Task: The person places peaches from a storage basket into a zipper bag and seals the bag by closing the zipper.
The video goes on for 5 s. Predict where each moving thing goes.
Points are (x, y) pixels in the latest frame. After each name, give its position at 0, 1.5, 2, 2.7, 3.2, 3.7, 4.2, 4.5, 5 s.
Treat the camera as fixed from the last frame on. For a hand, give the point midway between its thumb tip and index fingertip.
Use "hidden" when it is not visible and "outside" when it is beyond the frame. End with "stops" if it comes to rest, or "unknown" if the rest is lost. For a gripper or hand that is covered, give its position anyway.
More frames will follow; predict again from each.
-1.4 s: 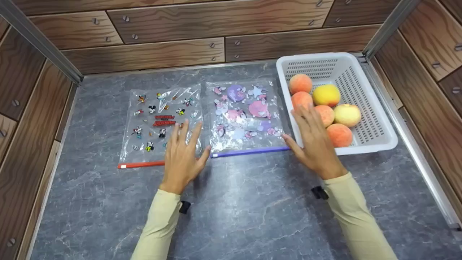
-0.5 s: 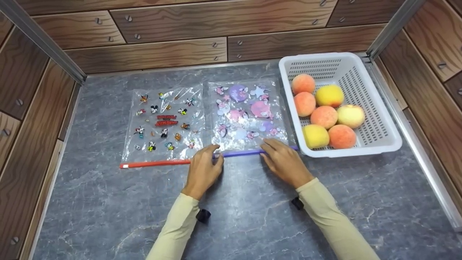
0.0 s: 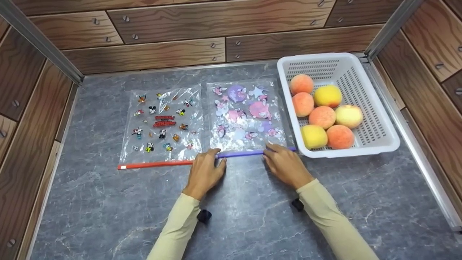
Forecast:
clear printed bag with purple zipper: (245, 117) (246, 115) (233, 109) (214, 129) (217, 136) (217, 147) (214, 153) stops
left hand: (230, 157) (229, 141) (218, 142) (211, 166) (229, 180) (252, 195) (252, 163) (255, 156) (256, 153)
right hand: (269, 158) (270, 157) (270, 157) (252, 156) (259, 147) stops

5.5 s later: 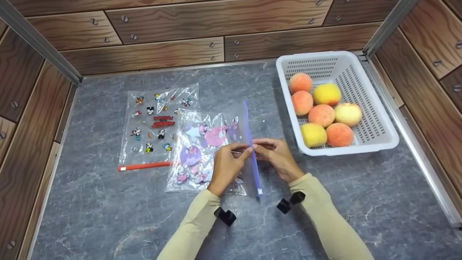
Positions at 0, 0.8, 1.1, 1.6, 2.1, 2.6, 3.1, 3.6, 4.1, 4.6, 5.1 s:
left hand: (256, 150) (250, 154) (250, 152) (220, 149) (199, 154) (203, 155) (223, 145) (227, 149) stops
right hand: (258, 147) (256, 150) (256, 148) (266, 146) (275, 144) (276, 145) (272, 142) (267, 141) (267, 142) (284, 122) (333, 96)

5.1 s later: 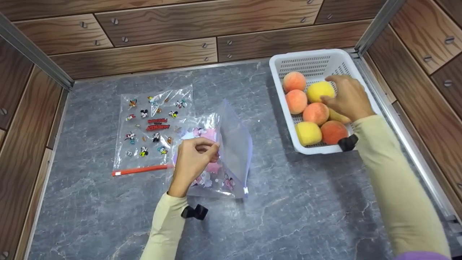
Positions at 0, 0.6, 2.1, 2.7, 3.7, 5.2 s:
pale yellow blushed peach: (338, 115) (340, 110) (340, 95) (275, 95) (236, 134) (219, 158)
left hand: (226, 149) (227, 148) (225, 147) (226, 146) (225, 146) (225, 140)
right hand: (326, 94) (339, 111) (344, 97) (286, 99) (242, 136) (316, 102)

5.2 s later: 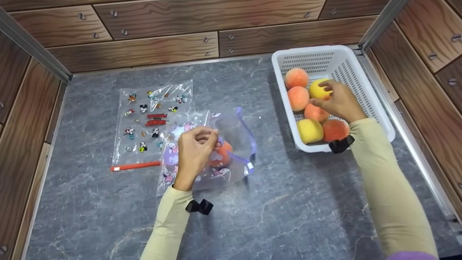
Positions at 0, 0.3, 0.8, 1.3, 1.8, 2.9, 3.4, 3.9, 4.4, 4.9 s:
orange-pink peach: (315, 112) (315, 112) (315, 112) (317, 112) (319, 112) (289, 91) (255, 118) (242, 134) (237, 142) (239, 146)
right hand: (318, 99) (324, 108) (322, 113) (323, 113) (324, 113) (299, 97) (267, 121) (252, 137) (252, 135) (263, 126)

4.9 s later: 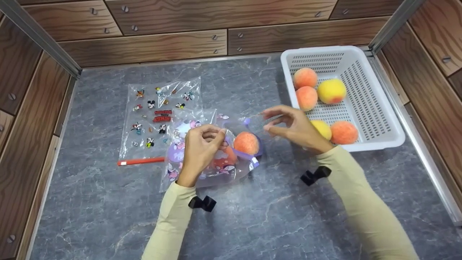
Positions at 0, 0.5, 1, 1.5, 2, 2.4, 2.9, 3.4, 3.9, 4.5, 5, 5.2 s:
red-orange peach with yellow patch: (344, 133) (344, 133) (344, 133) (344, 133) (344, 132) (346, 121) (324, 102) (285, 109) (262, 123) (250, 134) (247, 138) (247, 138)
right hand: (271, 125) (317, 94) (338, 113) (343, 128) (343, 133) (348, 121) (327, 104) (291, 111) (269, 126) (256, 136) (254, 140) (254, 140)

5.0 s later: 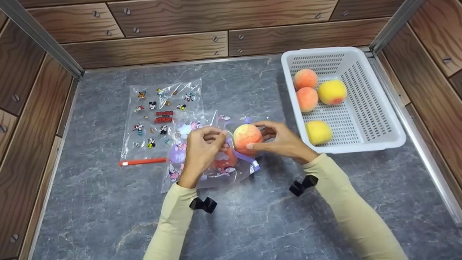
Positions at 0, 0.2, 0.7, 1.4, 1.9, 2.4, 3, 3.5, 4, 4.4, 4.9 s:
clear printed bag with purple zipper: (216, 150) (216, 150) (215, 150) (215, 151) (215, 152) (215, 151) (214, 150) (216, 138) (217, 133) (216, 142) (225, 147)
pale yellow blushed peach: (224, 157) (224, 157) (224, 157) (224, 157) (224, 157) (224, 157) (205, 157) (188, 156) (199, 151) (196, 160) (199, 165)
orange-pink peach: (248, 146) (248, 146) (248, 146) (248, 146) (248, 146) (248, 146) (241, 139) (222, 141) (223, 141) (222, 145) (236, 145)
red-orange peach with yellow patch: (248, 139) (247, 139) (238, 143) (238, 143) (238, 143) (238, 143) (223, 145) (206, 140) (215, 135) (212, 141) (219, 145)
left hand: (234, 138) (234, 138) (233, 138) (232, 137) (232, 137) (231, 137) (221, 133) (203, 120) (186, 116) (198, 122) (223, 130)
right hand: (254, 140) (254, 140) (261, 131) (269, 139) (267, 145) (266, 146) (265, 139) (266, 120) (267, 108) (268, 117) (278, 122)

